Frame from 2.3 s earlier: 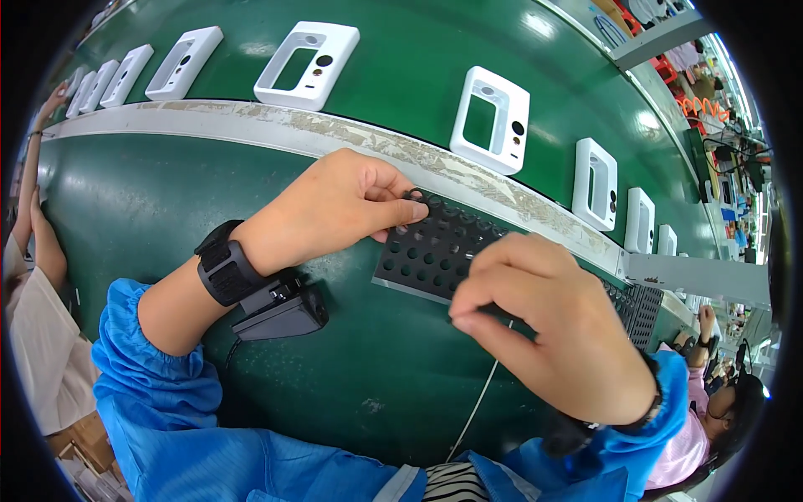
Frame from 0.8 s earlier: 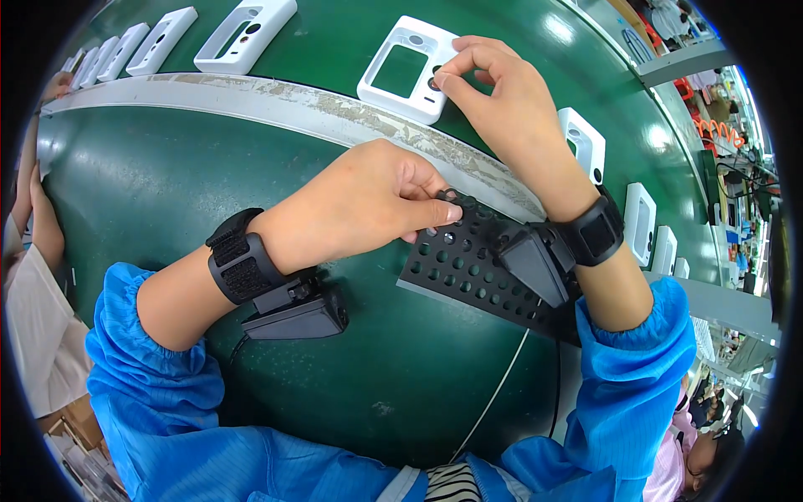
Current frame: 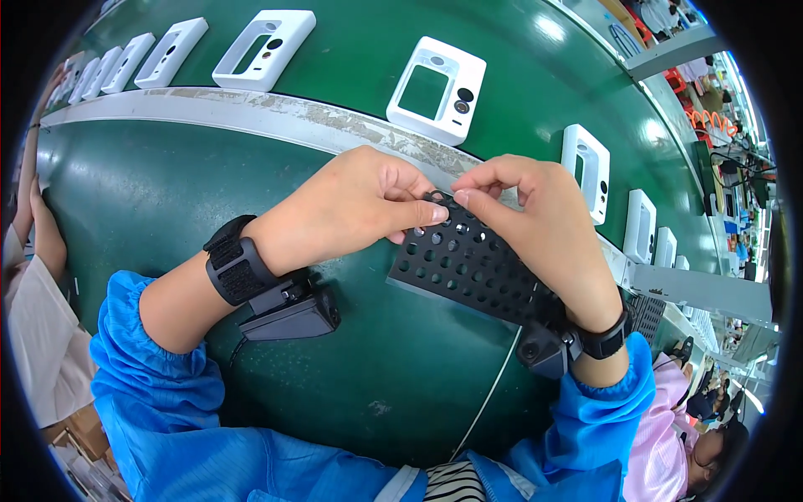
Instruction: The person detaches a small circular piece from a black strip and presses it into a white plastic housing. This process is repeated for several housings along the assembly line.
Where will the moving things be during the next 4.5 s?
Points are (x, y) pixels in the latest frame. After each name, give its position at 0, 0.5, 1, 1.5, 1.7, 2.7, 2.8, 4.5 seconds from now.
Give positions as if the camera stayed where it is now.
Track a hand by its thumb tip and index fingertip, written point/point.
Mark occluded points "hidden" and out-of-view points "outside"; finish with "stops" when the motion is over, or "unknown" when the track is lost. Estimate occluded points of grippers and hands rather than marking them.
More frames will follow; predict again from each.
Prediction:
left hand: (442, 214)/(434, 220) (434, 211)/(429, 216) (431, 209)/(428, 213) (423, 198)/(421, 206) (446, 212)/(444, 218) (439, 213)/(436, 219) stops
right hand: (465, 196)/(464, 188) (460, 196)/(460, 189) (457, 195)/(461, 191) (451, 187)/(455, 180) (473, 200)/(479, 194) (471, 200)/(477, 194) (470, 201)/(477, 194) (469, 206)/(473, 201)

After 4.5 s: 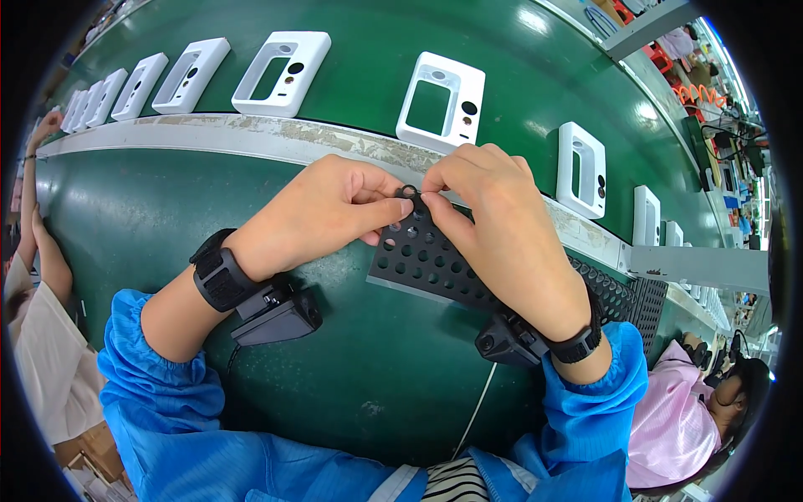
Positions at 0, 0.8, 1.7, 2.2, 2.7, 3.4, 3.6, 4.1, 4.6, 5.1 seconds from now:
black perforated strip: (477, 267) (475, 268) (474, 259) (471, 255) (468, 251) (466, 247) (465, 245) (459, 243) stops
small black ring: hidden (418, 197) (381, 95) (394, 100) (423, 108) (454, 116) (460, 119) (475, 125) stops
small black ring: hidden hidden (406, 192) (405, 189) (405, 186) (402, 184) (400, 183) (395, 180) stops
right hand: (438, 200)/(441, 194) (434, 202)/(439, 196) (388, 89)/(398, 88) (396, 93)/(404, 92) (428, 99)/(433, 102) (478, 118)/(467, 109) (476, 139)/(463, 125) (410, 179)/(410, 170) (410, 181)/(409, 169) (410, 185)/(410, 177)

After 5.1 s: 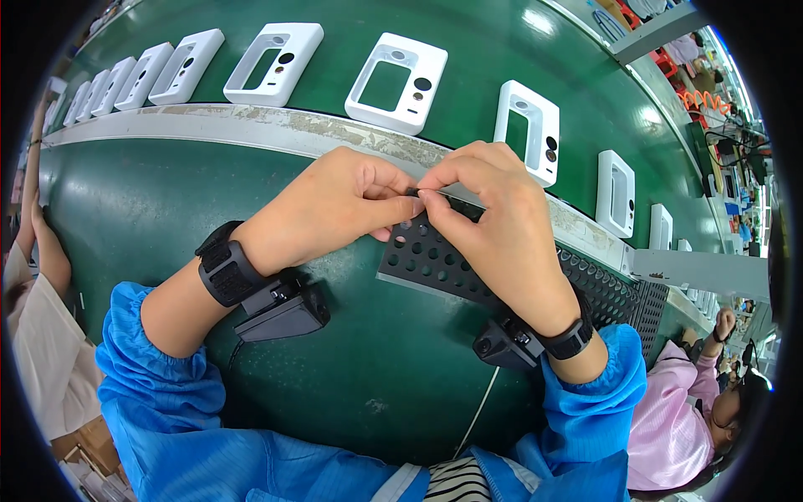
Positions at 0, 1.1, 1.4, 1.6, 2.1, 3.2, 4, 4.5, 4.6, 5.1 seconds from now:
black perforated strip: (484, 265) (493, 262) (445, 271) (435, 290) (384, 281) (246, 310) (210, 282) (197, 272) (191, 273) (181, 275)
small black ring: (415, 192) (453, 158) (603, 140) (639, 164) (555, 352) (414, 453) (460, 233) (471, 112) (472, 108) (493, 109)
left hand: (417, 207)/(421, 210) (408, 214)/(404, 215) (306, 220)/(315, 189) (386, 297)/(429, 199) (350, 320)/(408, 204) (402, 375)/(451, 307) (370, 334)/(389, 277) (343, 337)/(362, 282) (333, 339)/(352, 284) (310, 340)/(329, 283)
right hand: (437, 197)/(438, 188) (471, 159)/(474, 156) (610, 155)/(602, 139) (658, 175)/(646, 158) (562, 358)/(567, 353) (427, 455)/(418, 466) (485, 407)/(494, 397) (481, 101)/(482, 102) (482, 100)/(483, 99) (502, 103)/(504, 102)

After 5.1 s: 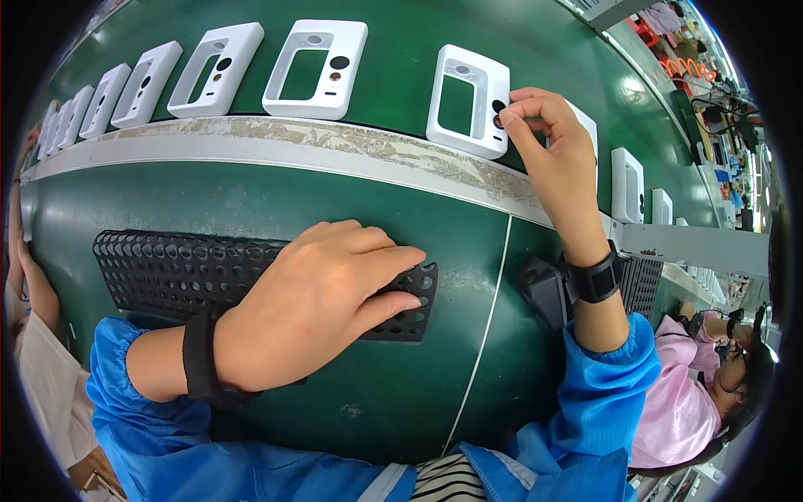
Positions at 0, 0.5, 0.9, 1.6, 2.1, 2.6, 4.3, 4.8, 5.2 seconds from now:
black perforated strip: (255, 279) (236, 276) (238, 276) (228, 267) (219, 263) (229, 268) (238, 273) stops
small black ring: (499, 120) (505, 119) (609, 182) (609, 182) (609, 182) (609, 182) (609, 182) (609, 182) hidden
small black ring: hidden hidden hidden hidden hidden (413, 248) (442, 91) (466, 100) (478, 106)
left hand: (401, 306)/(415, 258) (380, 306)/(394, 257) (383, 304)/(389, 261) (371, 265)/(391, 197) (363, 280)/(379, 235) (366, 277)/(376, 232) (358, 256)/(340, 254) (359, 262)/(342, 257) (360, 263)/(344, 258)
right hand: (508, 118)/(507, 115) (515, 120)/(515, 117) (557, 111)/(546, 100) (423, 261)/(423, 229) (412, 254)/(407, 229) (425, 258)/(417, 238) (449, 84)/(452, 84) (472, 95)/(473, 90) (480, 128)/(479, 85)

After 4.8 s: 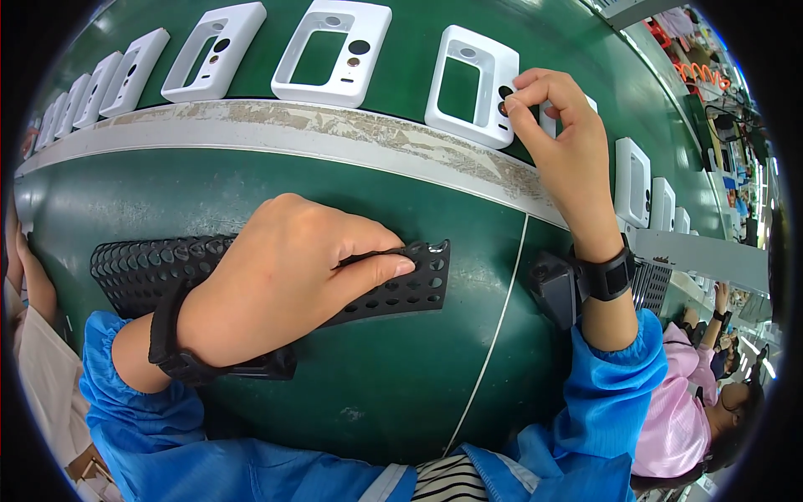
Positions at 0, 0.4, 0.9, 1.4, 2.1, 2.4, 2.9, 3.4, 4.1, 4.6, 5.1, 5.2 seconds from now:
black perforated strip: (266, 280) (263, 278) (281, 269) (277, 270) (274, 272) (273, 271) (273, 267) (276, 260) (279, 259) (294, 255) stops
small black ring: (506, 108) (558, 138) (635, 200) stops
small black ring: hidden hidden hidden (440, 218) (466, 181) (440, 133) (378, 76) (407, 80) (518, 118) stops
left hand: (402, 270)/(382, 264) (404, 272)/(384, 265) (381, 258)/(381, 215) (384, 255)/(377, 229) (381, 242)/(373, 229) (383, 244)/(378, 232) (384, 237)/(375, 229) (380, 233)/(371, 225) (384, 236)/(377, 226) (390, 234)/(382, 213) (377, 241)/(372, 218) (374, 232)/(371, 209)
right hand: (514, 104)/(514, 99) (531, 141)/(529, 96) (447, 253)/(446, 238) (454, 228)/(447, 209) (480, 182)/(475, 169) (454, 131)/(448, 120) (388, 69)/(395, 63) (420, 73)/(426, 73) (481, 64)/(482, 44) (440, 253)/(437, 234) (445, 244)/(448, 233) (448, 240)/(450, 230)

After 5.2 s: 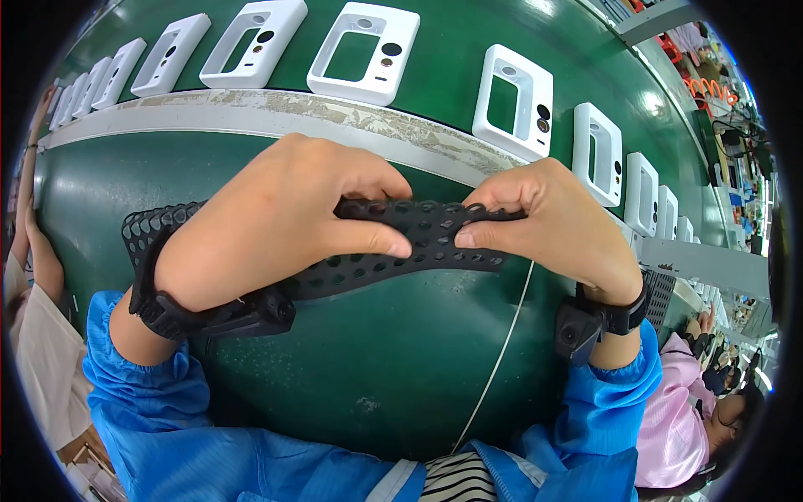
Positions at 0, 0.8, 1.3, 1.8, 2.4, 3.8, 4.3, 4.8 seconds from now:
small black ring: hidden (477, 198) (486, 182) (467, 183) (427, 69) (477, 95) (503, 109) (528, 119)
right hand: (466, 239)/(468, 230) (489, 204)/(482, 191) (494, 185)/(493, 183) (482, 186)/(480, 183) (438, 70)/(437, 68) (480, 89)/(484, 82) (521, 117)/(509, 106) (557, 142)/(535, 113)

